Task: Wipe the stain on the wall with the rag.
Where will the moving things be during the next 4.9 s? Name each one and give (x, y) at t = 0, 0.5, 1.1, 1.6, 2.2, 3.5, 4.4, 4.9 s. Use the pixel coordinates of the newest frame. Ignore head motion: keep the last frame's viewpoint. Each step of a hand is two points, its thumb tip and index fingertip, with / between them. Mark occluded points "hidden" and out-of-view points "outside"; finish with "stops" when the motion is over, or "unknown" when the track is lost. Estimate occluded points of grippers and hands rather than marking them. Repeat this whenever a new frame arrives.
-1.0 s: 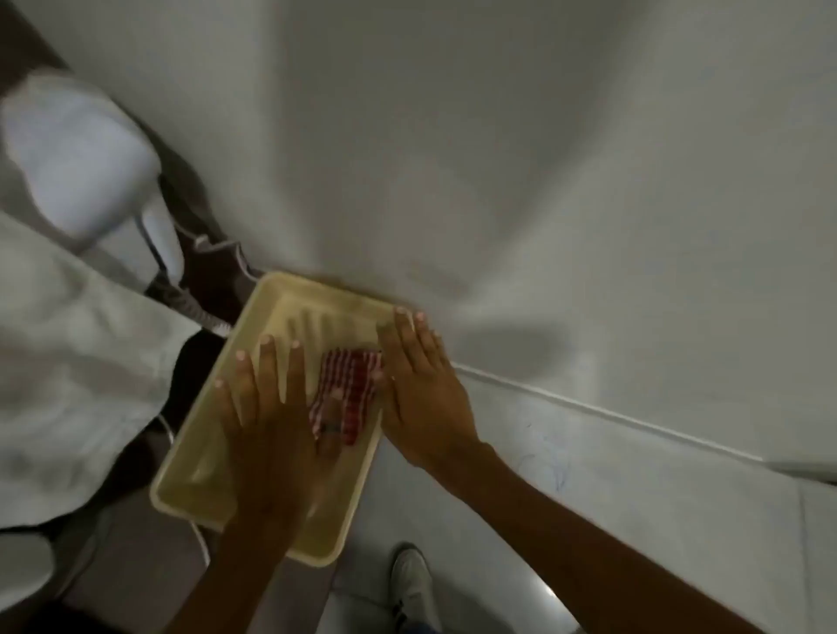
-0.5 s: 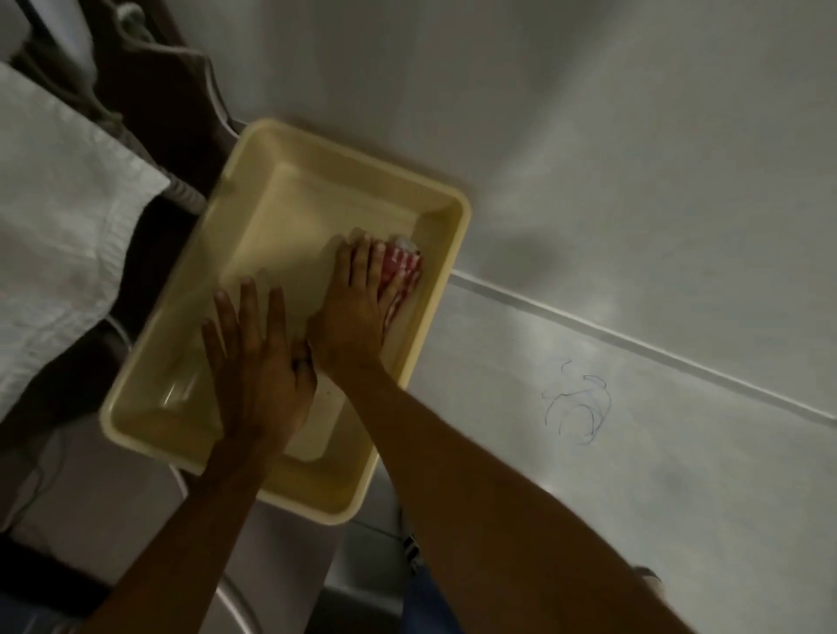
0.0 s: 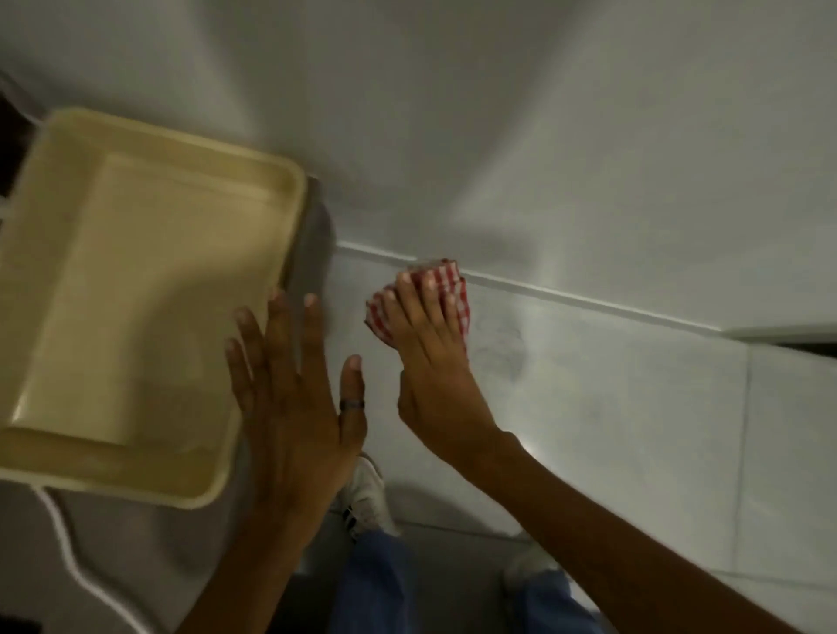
red and white checkered rag: (421, 303) (563, 392) (545, 345) (507, 344) (502, 374) (493, 329) (472, 346) (535, 360)
left hand: (351, 354)/(295, 295) (489, 403)/(472, 363) (444, 368)/(433, 343) stops
right hand: (426, 367)/(402, 287) (551, 422)/(549, 373) (521, 339)/(540, 325) (499, 346)/(501, 323) (493, 382)/(496, 357) (474, 330)/(485, 307) (459, 352)/(463, 327) (530, 367)/(524, 346)

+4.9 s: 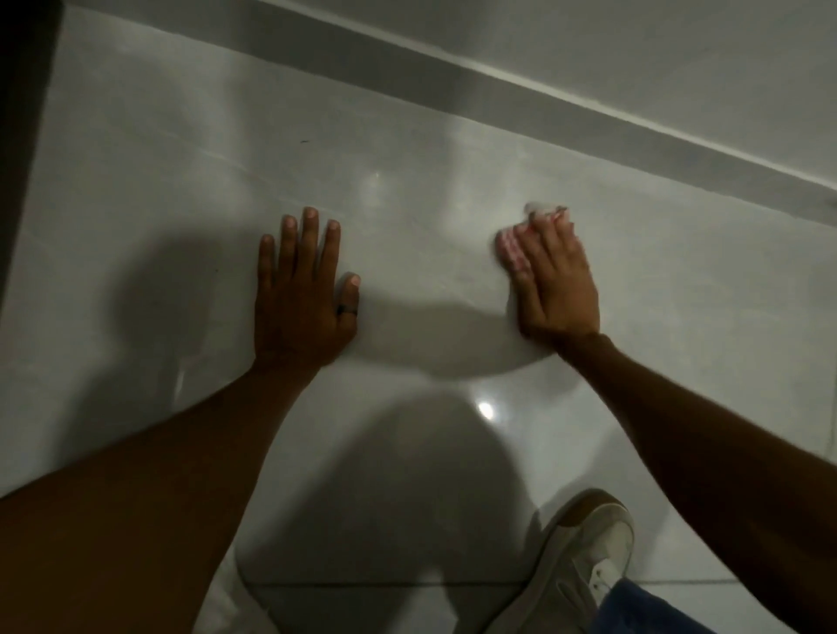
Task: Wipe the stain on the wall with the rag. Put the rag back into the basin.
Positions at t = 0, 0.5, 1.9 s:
red and white checkered rag: (536, 244) (374, 187) hidden
right hand: (522, 266)/(510, 227) (349, 223)/(349, 170) unknown

